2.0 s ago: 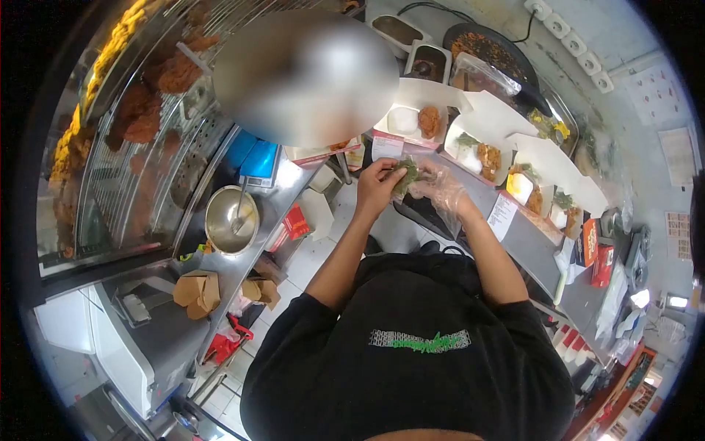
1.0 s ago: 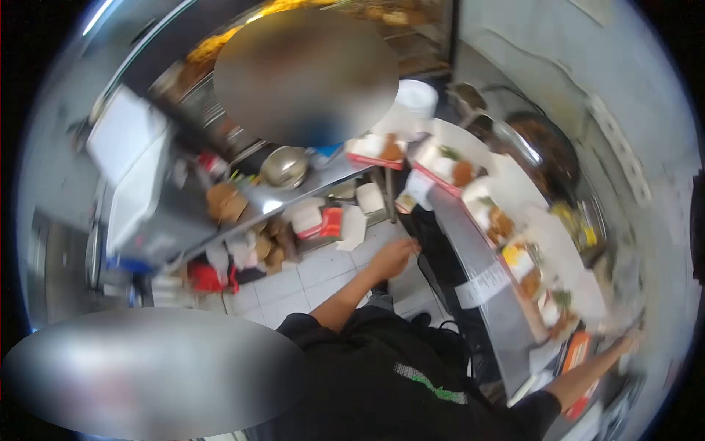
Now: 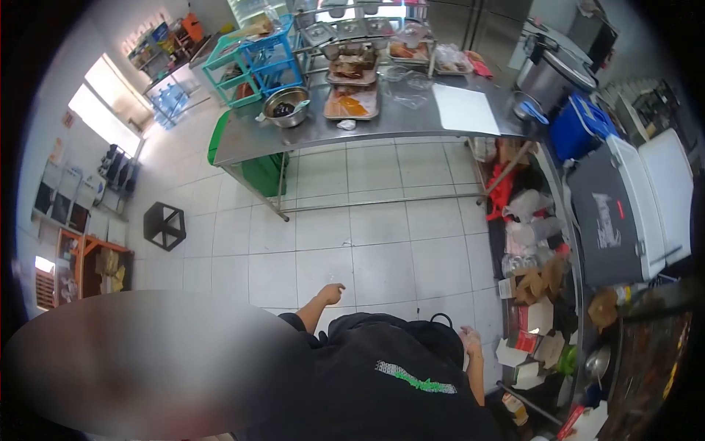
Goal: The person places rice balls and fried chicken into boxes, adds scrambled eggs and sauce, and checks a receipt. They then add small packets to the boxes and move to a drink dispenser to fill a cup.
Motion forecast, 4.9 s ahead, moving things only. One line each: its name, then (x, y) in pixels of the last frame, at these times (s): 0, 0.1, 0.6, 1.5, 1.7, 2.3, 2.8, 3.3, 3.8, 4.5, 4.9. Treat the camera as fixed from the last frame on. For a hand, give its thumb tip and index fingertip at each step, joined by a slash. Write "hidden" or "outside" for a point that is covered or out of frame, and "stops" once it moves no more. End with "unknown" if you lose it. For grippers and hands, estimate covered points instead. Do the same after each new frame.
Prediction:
orange sauce packet: hidden hidden hidden (352, 93) (357, 95) (454, 239) (474, 390) outside outside stops
orange sauce packet: hidden hidden hidden (350, 73) (358, 74) (473, 227) (506, 371) (569, 415) (596, 430) outside hidden
left hand: (341, 292)/(344, 287) (344, 278)/(347, 272) (351, 128)/(353, 124) (350, 77)/(351, 77) (354, 78)/(357, 79) (462, 237)/(471, 239) (503, 366)/(499, 370) (564, 408)/(561, 410) (591, 424)/(594, 423) outside (425, 439)/(417, 436)
right hand: (460, 332)/(463, 327) (462, 310)/(465, 305) (447, 203)/(447, 200) (422, 180)/(426, 182) (422, 157)/(425, 159) (467, 234)/(466, 239) (493, 405)/(495, 400) outside outside (417, 412)/(408, 411) (352, 386)/(351, 379)

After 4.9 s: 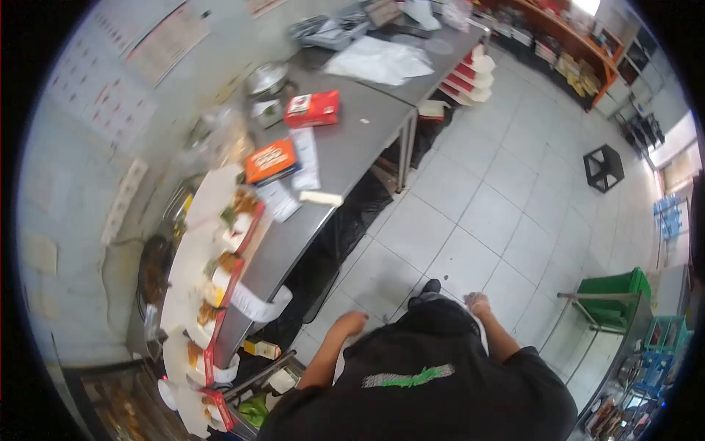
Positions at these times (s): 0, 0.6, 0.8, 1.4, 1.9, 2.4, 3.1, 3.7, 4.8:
left hand: (361, 322)/(365, 313) (445, 116)/(446, 114) (440, 50)/(438, 44) (427, 30)/(418, 25) (439, 26)/(433, 21) (426, 60)/(418, 56) (422, 85)/(423, 93) (379, 102)/(387, 112) (367, 131)/(365, 125)
right hand: (464, 298)/(467, 300) (518, 217)/(518, 220) (529, 200)/(528, 202) (524, 114)/(523, 117) (496, 89)/(496, 92) (464, 84)/(463, 88) (429, 46)/(427, 65) (371, 70)/(363, 72) (433, 102)/(434, 104)

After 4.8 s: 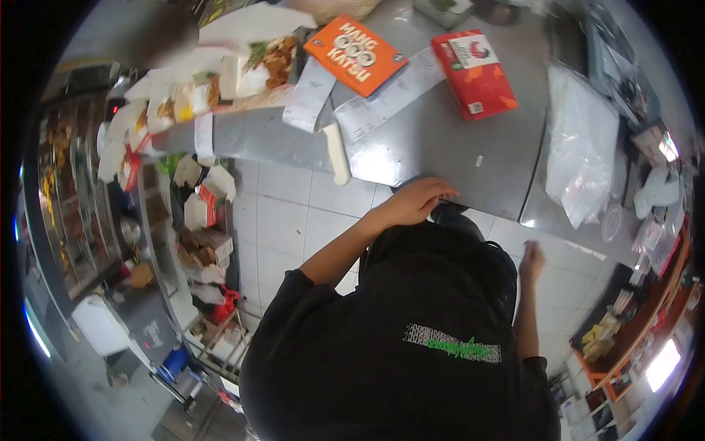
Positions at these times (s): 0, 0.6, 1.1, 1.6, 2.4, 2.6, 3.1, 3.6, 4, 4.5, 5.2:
left hand: (445, 201)/(456, 194) (590, 311)/(601, 298) unknown
right hand: (529, 243)/(527, 243) (496, 322)/(497, 316) (493, 351)/(495, 350) (461, 374)/(459, 372) (475, 404)/(473, 401) (482, 407)/(479, 404) (471, 406)/(468, 404) (455, 438)/(455, 437) outside outside outside

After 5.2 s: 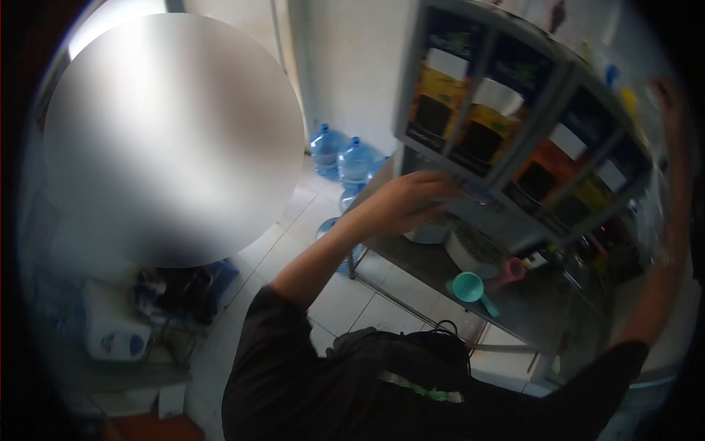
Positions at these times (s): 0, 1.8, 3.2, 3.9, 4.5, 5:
clear plastic cup: hidden hidden outside (570, 411) (539, 338) (518, 320)
clear plastic cup sleeve: (654, 187) hidden hidden hidden (640, 184) hidden

